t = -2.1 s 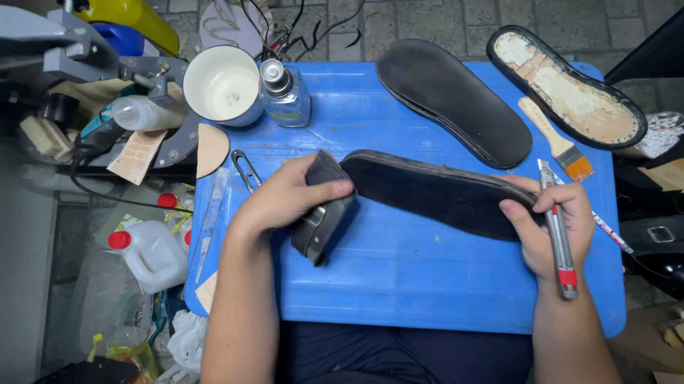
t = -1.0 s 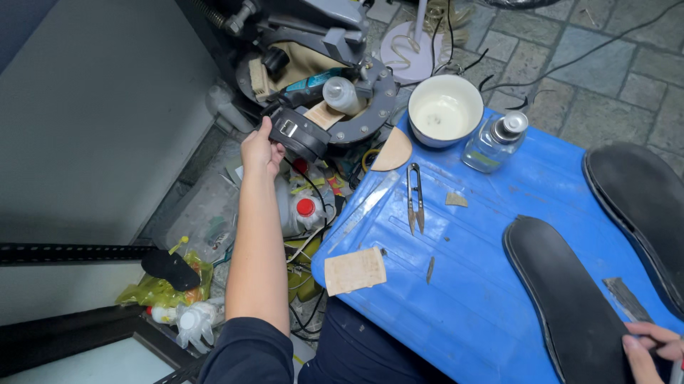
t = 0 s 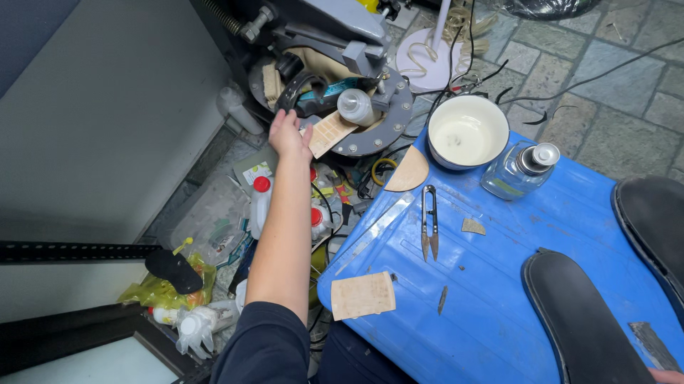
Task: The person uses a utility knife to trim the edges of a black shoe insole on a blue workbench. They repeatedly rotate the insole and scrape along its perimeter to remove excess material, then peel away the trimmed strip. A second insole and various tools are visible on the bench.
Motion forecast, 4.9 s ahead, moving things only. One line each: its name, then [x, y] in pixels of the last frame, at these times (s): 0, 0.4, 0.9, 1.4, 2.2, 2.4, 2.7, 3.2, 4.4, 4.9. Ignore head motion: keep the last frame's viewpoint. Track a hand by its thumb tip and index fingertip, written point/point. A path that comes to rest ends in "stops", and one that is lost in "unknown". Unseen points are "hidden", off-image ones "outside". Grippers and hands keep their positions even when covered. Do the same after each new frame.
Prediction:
black shoe insole: [576, 330] [577, 337] [558, 340] [610, 373] outside outside outside outside outside outside
left hand: [288, 106]/[279, 106] [306, 125]/[291, 115] [526, 318]/[545, 247] [533, 272]/[534, 257] [632, 383]/[628, 350] outside/[628, 358] outside/[645, 380] outside/[648, 383] outside [634, 300]/[633, 291]

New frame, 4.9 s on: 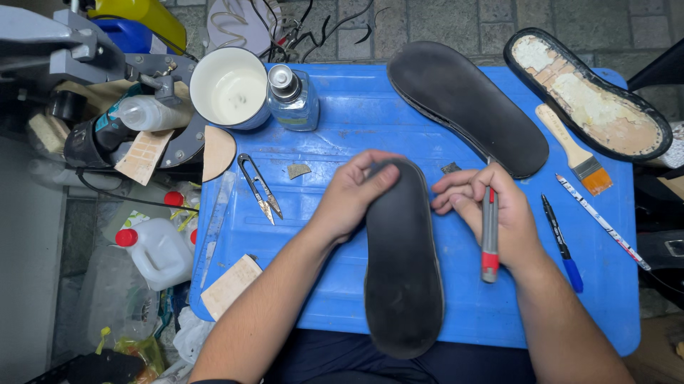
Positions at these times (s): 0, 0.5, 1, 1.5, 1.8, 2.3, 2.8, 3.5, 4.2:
black shoe insole: [403, 258] [404, 244] [406, 218] [408, 195] [413, 192] [418, 192] [408, 197] [413, 232] [388, 215]
grey and red utility knife: [489, 224] [473, 243] [501, 230] [493, 243] [504, 252] [489, 255] [494, 241] [498, 266] [461, 292]
left hand: [396, 175]/[405, 166] [366, 149]/[379, 135] [408, 182]/[368, 126] [442, 245]/[399, 163] [440, 243]/[407, 166] [434, 243]/[411, 165] [435, 243]/[391, 159] [384, 277]/[446, 228] [367, 175]/[382, 190]
right hand: [452, 198]/[467, 198] [421, 228]/[431, 225] [443, 201]/[462, 200] [437, 216]/[462, 210] [441, 222]/[468, 217] [444, 222]/[469, 222] [445, 208]/[464, 208] [453, 268]/[483, 244] [420, 262]/[441, 255]

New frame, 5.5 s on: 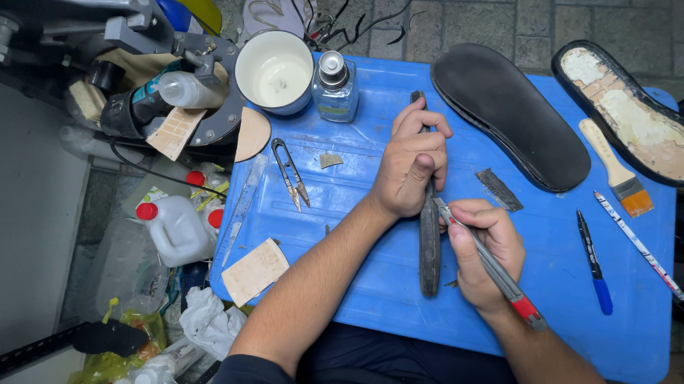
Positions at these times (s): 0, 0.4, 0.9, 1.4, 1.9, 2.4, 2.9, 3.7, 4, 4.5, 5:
black shoe insole: [429, 201] [430, 201] [432, 201] [432, 201] [434, 202] [435, 201] [434, 193] [434, 188] stops
grey and red utility knife: [492, 267] [494, 265] [491, 271] [495, 276] [501, 283] [502, 290] [504, 281] [493, 274] [494, 278] [494, 287] [501, 277]
left hand: [428, 156]/[432, 183] [430, 156]/[433, 187] [430, 154]/[432, 185] [434, 153]/[433, 185] [437, 152]/[435, 183] [440, 151]/[436, 183] [453, 187]/[441, 201] [447, 170]/[440, 192] [448, 171]/[439, 193] [452, 170]/[440, 193] [456, 172]/[443, 193]
right hand: [456, 228]/[458, 216] [458, 228]/[461, 216] [453, 229]/[455, 221] [454, 235]/[455, 229] [456, 241]/[456, 236] [458, 248]/[458, 243] [464, 244]/[464, 235] [451, 234]/[460, 230] [451, 237]/[459, 235] [453, 245]/[462, 245] [462, 238]/[469, 233]

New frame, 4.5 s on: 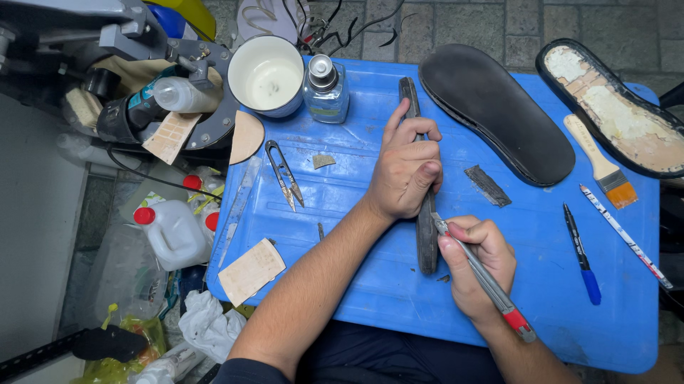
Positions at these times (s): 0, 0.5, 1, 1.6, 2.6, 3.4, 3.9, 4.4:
grey and red utility knife: [485, 278] [491, 268] [488, 270] [487, 281] [486, 302] [493, 226] [489, 229] [490, 241]
left hand: [438, 164]/[430, 188] [441, 165]/[432, 187] [441, 163]/[431, 187] [446, 162]/[430, 187] [447, 162]/[431, 184] [405, 138]/[413, 110] [413, 130]/[424, 120] [417, 127]/[423, 126]
right hand: [444, 239]/[453, 239] [453, 231]/[459, 226] [447, 231]/[455, 227] [446, 239]/[455, 240] [450, 262]/[457, 259] [449, 199]/[451, 192] [443, 199]/[446, 194] [442, 211]/[447, 207]

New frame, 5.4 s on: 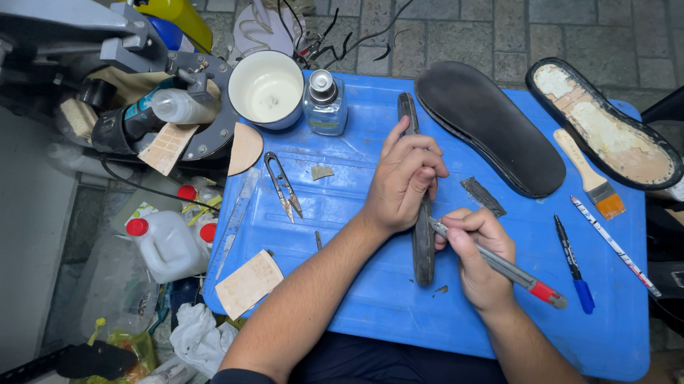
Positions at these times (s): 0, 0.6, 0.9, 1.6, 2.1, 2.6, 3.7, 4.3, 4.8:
grey and red utility knife: [499, 265] [493, 273] [493, 280] [494, 276] [492, 285] [494, 294] [488, 316] [494, 319] [504, 238]
left hand: [436, 169]/[444, 173] [427, 161]/[439, 170] [428, 163]/[440, 172] [433, 162]/[444, 172] [432, 162]/[444, 170] [432, 160]/[444, 168] [434, 160]/[443, 168] [435, 161]/[443, 167] [417, 138]/[419, 129]
right hand: [449, 231]/[450, 228] [444, 231]/[452, 238] [446, 238]/[453, 243] [451, 233]/[458, 235] [443, 239]/[451, 243] [443, 249]/[450, 254] [442, 265]/[450, 272] [452, 277]/[458, 279] [455, 201]/[456, 201]

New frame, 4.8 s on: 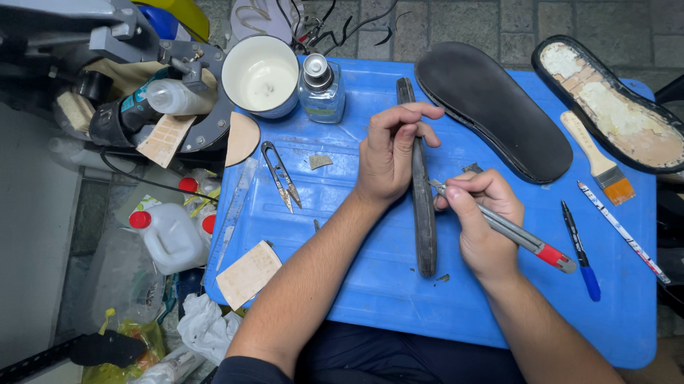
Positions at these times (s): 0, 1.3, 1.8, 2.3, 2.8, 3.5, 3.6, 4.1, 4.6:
black shoe insole: [421, 179] [420, 181] [420, 180] [427, 183] [422, 183] [388, 174] stops
grey and red utility knife: [504, 226] [502, 238] [502, 251] [499, 265] [490, 269] [437, 211] [431, 205] [413, 196] [413, 201]
left hand: [412, 126]/[414, 116] [420, 127]/[421, 116] [420, 125]/[422, 117] [444, 141]/[438, 142] [450, 157]/[439, 163] [408, 131]/[407, 153] [402, 128]/[402, 154] [397, 125]/[398, 156] [395, 125]/[398, 156]
right hand: [453, 190]/[455, 190] [441, 206]/[451, 211] [444, 220]/[455, 225] [443, 226]/[453, 216] [436, 242]/[437, 225] [430, 224]/[428, 193] [409, 235]/[423, 185] [391, 226]/[413, 183] [392, 230]/[417, 190]

